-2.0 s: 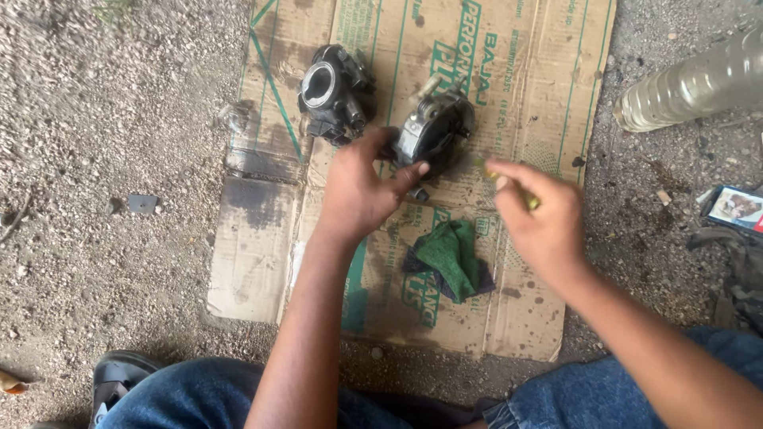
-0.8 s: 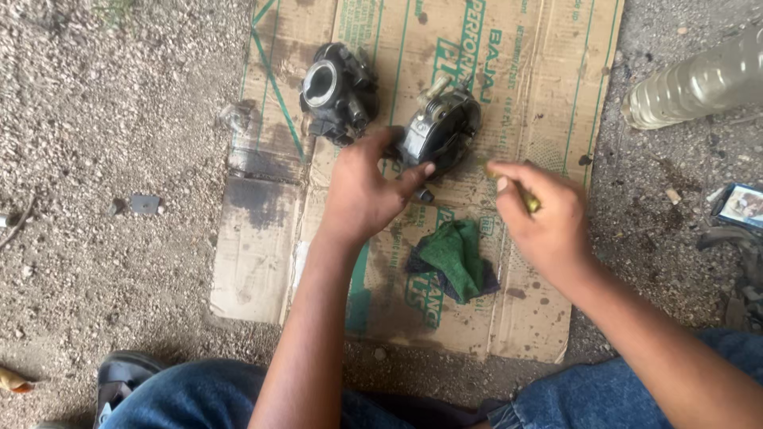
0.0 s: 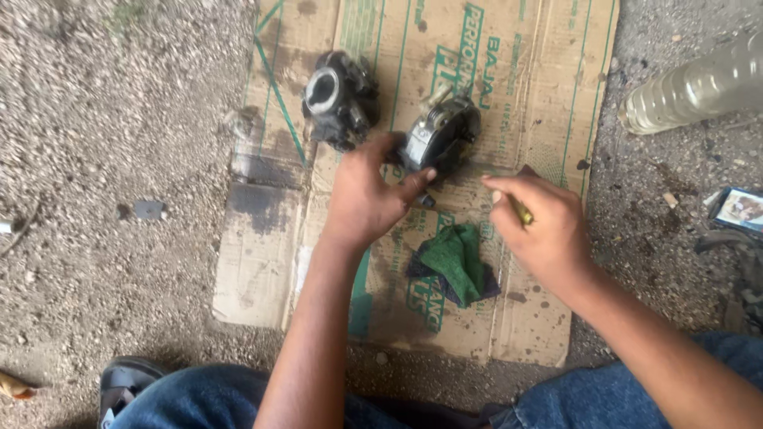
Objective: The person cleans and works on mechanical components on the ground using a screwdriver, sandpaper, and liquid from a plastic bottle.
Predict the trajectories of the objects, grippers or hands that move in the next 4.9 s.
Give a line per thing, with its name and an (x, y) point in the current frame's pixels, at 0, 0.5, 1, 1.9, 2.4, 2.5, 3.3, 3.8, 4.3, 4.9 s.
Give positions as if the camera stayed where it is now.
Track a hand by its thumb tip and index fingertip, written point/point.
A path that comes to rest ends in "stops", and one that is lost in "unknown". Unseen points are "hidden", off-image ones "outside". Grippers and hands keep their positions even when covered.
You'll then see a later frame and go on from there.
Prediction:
round metal housing: (440, 136) (445, 133) (444, 136) (442, 133) (438, 133) (444, 141) (452, 173) (453, 173) (437, 177) (444, 172)
yellow-handled screwdriver: (501, 194) (496, 197) (505, 182) (503, 185) (513, 182) (518, 178) (544, 154) (533, 185) (497, 220) (481, 238)
left hand: (432, 175)/(403, 140) (432, 174)/(407, 141) (432, 175)/(407, 140) (431, 175)/(405, 140) (428, 166)/(403, 148) (431, 170)/(410, 162) (432, 173)/(387, 188) (426, 168)/(392, 145) (408, 152)/(397, 108) (434, 151)/(425, 120)
right hand: (501, 193)/(489, 183) (498, 193)/(487, 181) (506, 188)/(492, 178) (497, 189)/(488, 175) (512, 183)/(503, 174) (518, 181)/(509, 172) (553, 160)/(544, 154) (522, 178)/(526, 179) (487, 220)/(490, 222) (471, 241)/(476, 234)

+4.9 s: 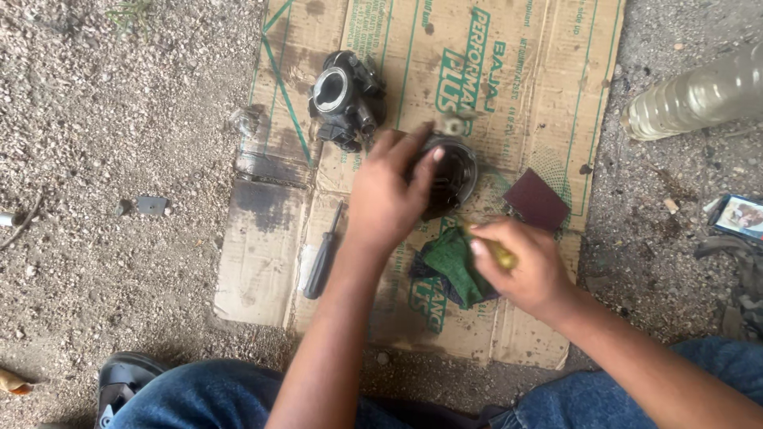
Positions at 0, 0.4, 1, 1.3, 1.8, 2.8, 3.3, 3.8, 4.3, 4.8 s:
round metal housing: (448, 174) (451, 169) (452, 166) (454, 166) (456, 165) (440, 153) (451, 141) (452, 129) (454, 135) (457, 135)
yellow-handled screwdriver: (483, 241) (485, 219) (487, 209) (486, 208) (489, 204) (491, 207) (507, 185) (508, 181) (498, 180) (505, 179)
left hand: (439, 153)/(430, 122) (439, 148)/(431, 126) (444, 153)/(437, 131) (445, 152)/(438, 129) (445, 154)/(440, 131) (427, 182)/(391, 131) (445, 177)/(419, 133) (431, 172)/(409, 130) (432, 178)/(411, 131) (432, 178)/(408, 131)
right hand: (472, 244)/(477, 237) (490, 221)/(490, 222) (493, 209)/(489, 211) (489, 208)/(486, 212) (493, 201)/(490, 208) (492, 213)/(495, 212) (507, 191)/(512, 183) (510, 188)/(512, 189) (501, 189)/(504, 187) (507, 183)/(511, 186)

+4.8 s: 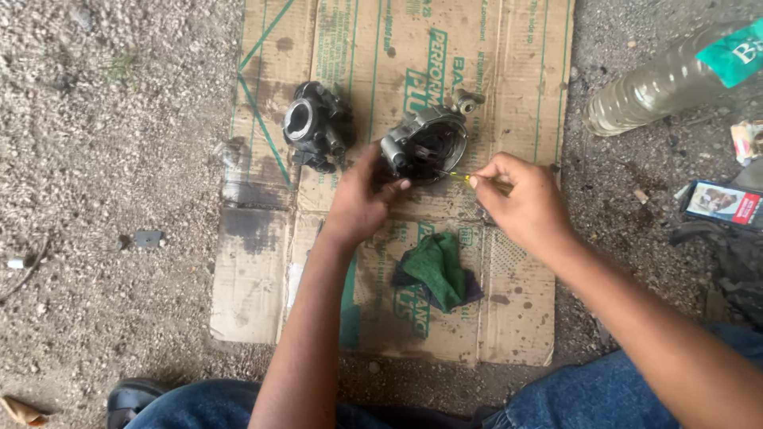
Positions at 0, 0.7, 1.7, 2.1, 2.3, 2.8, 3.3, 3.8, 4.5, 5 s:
yellow-handled screwdriver: (472, 179) (471, 178) (472, 180) (475, 181) (472, 188) (467, 191) (464, 193) (450, 198) (453, 205) (482, 189)
right hand: (475, 182)/(479, 185) (477, 184)/(479, 184) (474, 187)/(478, 190) (479, 186)/(483, 189) (475, 192)/(481, 195) (472, 195)/(478, 198) (468, 196)/(475, 201) (446, 221)/(457, 219) (444, 229)/(455, 224) (485, 193)/(493, 199)

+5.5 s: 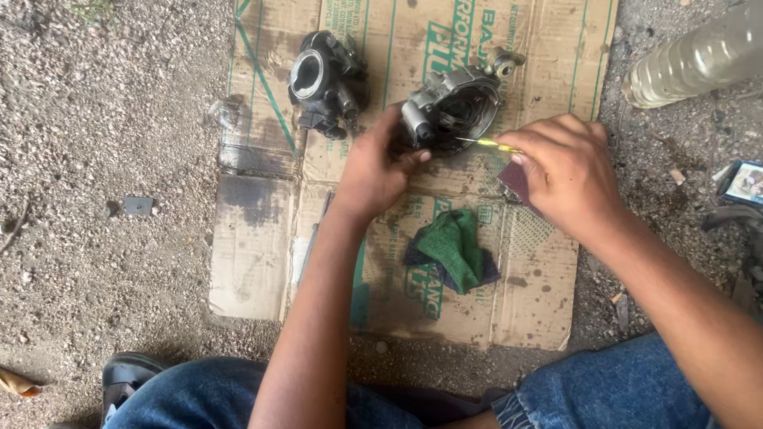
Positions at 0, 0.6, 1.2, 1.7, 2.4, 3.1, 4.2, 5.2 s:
right hand: (513, 158)/(500, 145) (504, 155)/(505, 144) (498, 151)/(501, 144) (496, 149)/(503, 144) (495, 150)/(504, 144) (484, 149)/(498, 145) (493, 148)/(505, 145) (492, 154)/(504, 149)

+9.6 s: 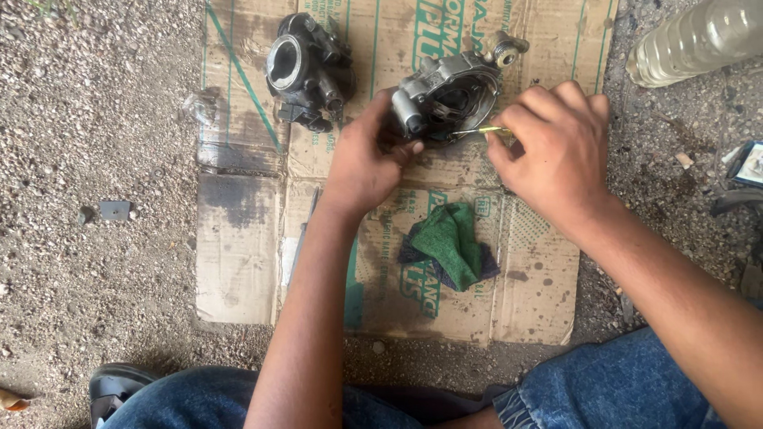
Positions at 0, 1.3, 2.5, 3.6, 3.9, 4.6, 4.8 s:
yellow-handled screwdriver: (489, 129) (486, 133) (487, 134) (490, 142) (501, 143) (481, 149) (479, 149)
right hand: (489, 135)/(505, 134) (487, 143)/(503, 136) (488, 142)/(506, 135) (486, 141)/(503, 140) (502, 141)/(516, 141) (497, 162)/(485, 153) (494, 159)/(489, 155)

